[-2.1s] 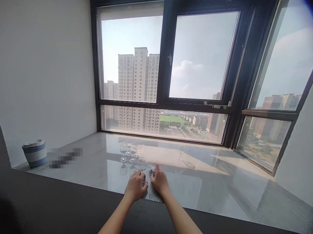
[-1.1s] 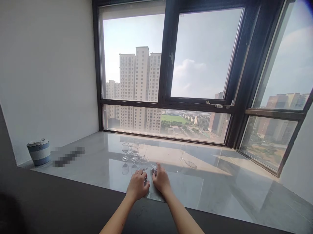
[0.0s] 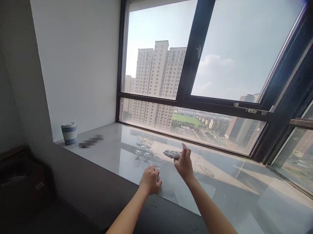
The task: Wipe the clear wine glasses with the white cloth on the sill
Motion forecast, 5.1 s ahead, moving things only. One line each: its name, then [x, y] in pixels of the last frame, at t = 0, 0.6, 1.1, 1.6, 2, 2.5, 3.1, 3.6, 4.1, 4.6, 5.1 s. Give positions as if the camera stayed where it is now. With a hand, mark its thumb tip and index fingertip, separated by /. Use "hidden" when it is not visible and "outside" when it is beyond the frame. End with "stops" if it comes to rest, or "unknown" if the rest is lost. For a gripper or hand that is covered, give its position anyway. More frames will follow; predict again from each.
white cloth: [172, 155] [156, 156] [154, 155] [155, 156] [155, 158] [156, 159] [156, 160] stops
right hand: [178, 157]/[182, 144] [163, 163]/[156, 146] [158, 156]/[156, 142] [158, 155]/[158, 138] [157, 159]/[153, 140] [158, 160]/[154, 141] [157, 161]/[154, 143] [157, 162]/[152, 148] stops

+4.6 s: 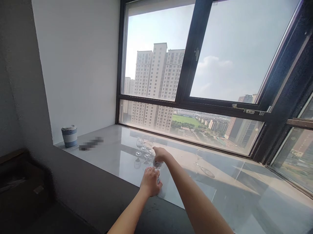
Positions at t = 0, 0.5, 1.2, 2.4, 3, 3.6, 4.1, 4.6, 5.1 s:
white cloth: [157, 162] [157, 163] [157, 162] [157, 164] [159, 160] [157, 163] [156, 153] [156, 165] [162, 177]
clear wine glass: [157, 170] [157, 171] [157, 170] [157, 170] [157, 166] [156, 168] [153, 169] [140, 168] [139, 168]
left hand: [160, 181]/[159, 177] [160, 181]/[159, 178] [160, 180]/[158, 178] [160, 179]/[158, 178] [155, 178]/[160, 174] [157, 179]/[160, 176] [156, 177]/[158, 174] [154, 172]/[153, 159] [153, 170]/[152, 158]
right hand: [158, 161]/[153, 150] [157, 161]/[153, 151] [157, 161]/[153, 152] [157, 161]/[153, 150] [161, 157]/[156, 143] [159, 160]/[153, 147] [160, 149]/[159, 137] [157, 161]/[159, 155] [162, 162]/[164, 153]

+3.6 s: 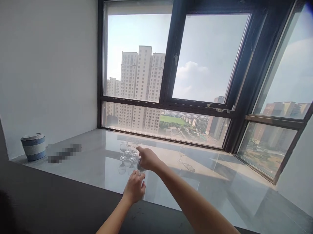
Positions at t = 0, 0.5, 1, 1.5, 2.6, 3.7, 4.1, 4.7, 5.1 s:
white cloth: [140, 166] [138, 156] [140, 168] [147, 180] hidden [151, 179] [151, 179] [150, 179] [143, 176]
clear wine glass: [140, 172] [137, 172] [123, 174] [123, 175] [143, 174] [187, 164] [184, 162] stops
left hand: [141, 182]/[144, 179] [140, 181]/[143, 177] [138, 176]/[137, 162] [138, 174]/[136, 162] unknown
right hand: [142, 163]/[136, 150] [142, 151]/[141, 140] [142, 164]/[144, 157] [146, 165]/[148, 155] [142, 174]/[149, 154] [186, 157]/[197, 154] [182, 155]/[193, 151] [168, 160]/[177, 152] [146, 177]/[146, 162]

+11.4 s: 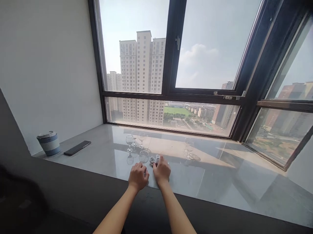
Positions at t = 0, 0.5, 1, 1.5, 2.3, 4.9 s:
white cloth: [154, 161] [154, 152] [150, 151] stops
left hand: [146, 170]/[146, 171] [145, 171]/[146, 172] [146, 172]/[147, 161] [147, 173]/[149, 162] stops
right hand: [156, 162]/[160, 156] [157, 154]/[161, 146] [139, 157]/[141, 142] [134, 159]/[138, 141] [132, 159]/[137, 144] [132, 161]/[136, 146]

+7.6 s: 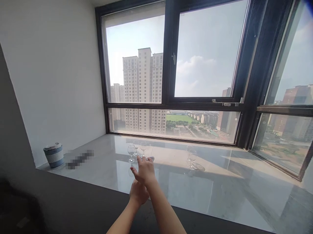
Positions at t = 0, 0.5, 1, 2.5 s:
white cloth: [150, 160] [150, 160] [141, 162] [156, 172]
right hand: [132, 168]/[138, 156] [132, 167]/[137, 156] [144, 163]/[140, 154] [137, 173]/[143, 157]

